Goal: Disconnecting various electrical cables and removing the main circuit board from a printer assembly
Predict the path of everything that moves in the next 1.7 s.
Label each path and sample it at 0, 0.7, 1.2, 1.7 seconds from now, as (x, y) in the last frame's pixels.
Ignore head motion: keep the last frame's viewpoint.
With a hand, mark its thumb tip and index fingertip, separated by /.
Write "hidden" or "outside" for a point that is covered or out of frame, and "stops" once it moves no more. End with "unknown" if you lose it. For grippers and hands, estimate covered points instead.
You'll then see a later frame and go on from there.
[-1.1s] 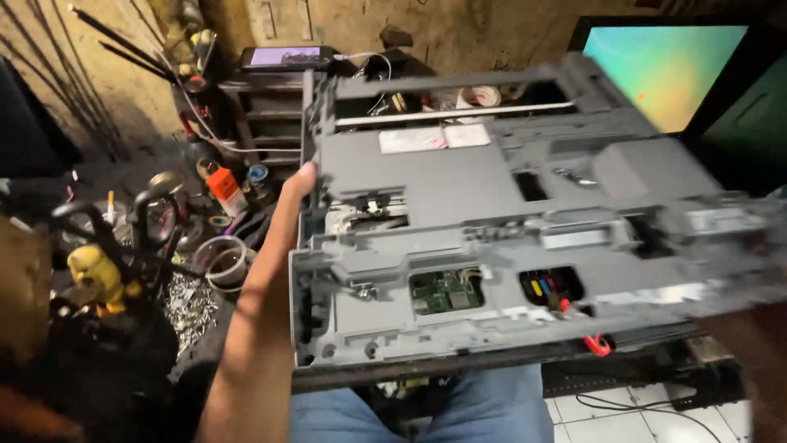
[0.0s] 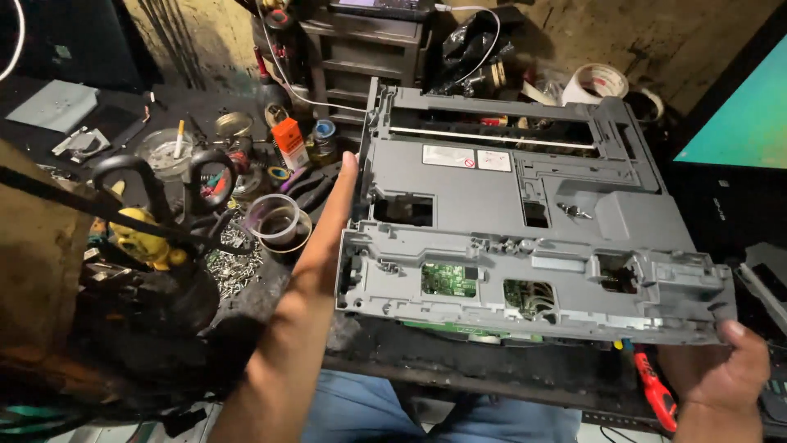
gray plastic printer top housing: (516, 221) (505, 229) (501, 232) (508, 266)
printer base with green circuit board: (450, 281) (450, 281) (450, 281) (438, 332)
left hand: (376, 180)/(382, 164) (365, 184)/(356, 167) (361, 215)/(358, 187) (295, 228)/(358, 207)
right hand: (726, 322)/(692, 270) (716, 329)/(668, 291) (689, 327)/(661, 291) (711, 382)/(649, 366)

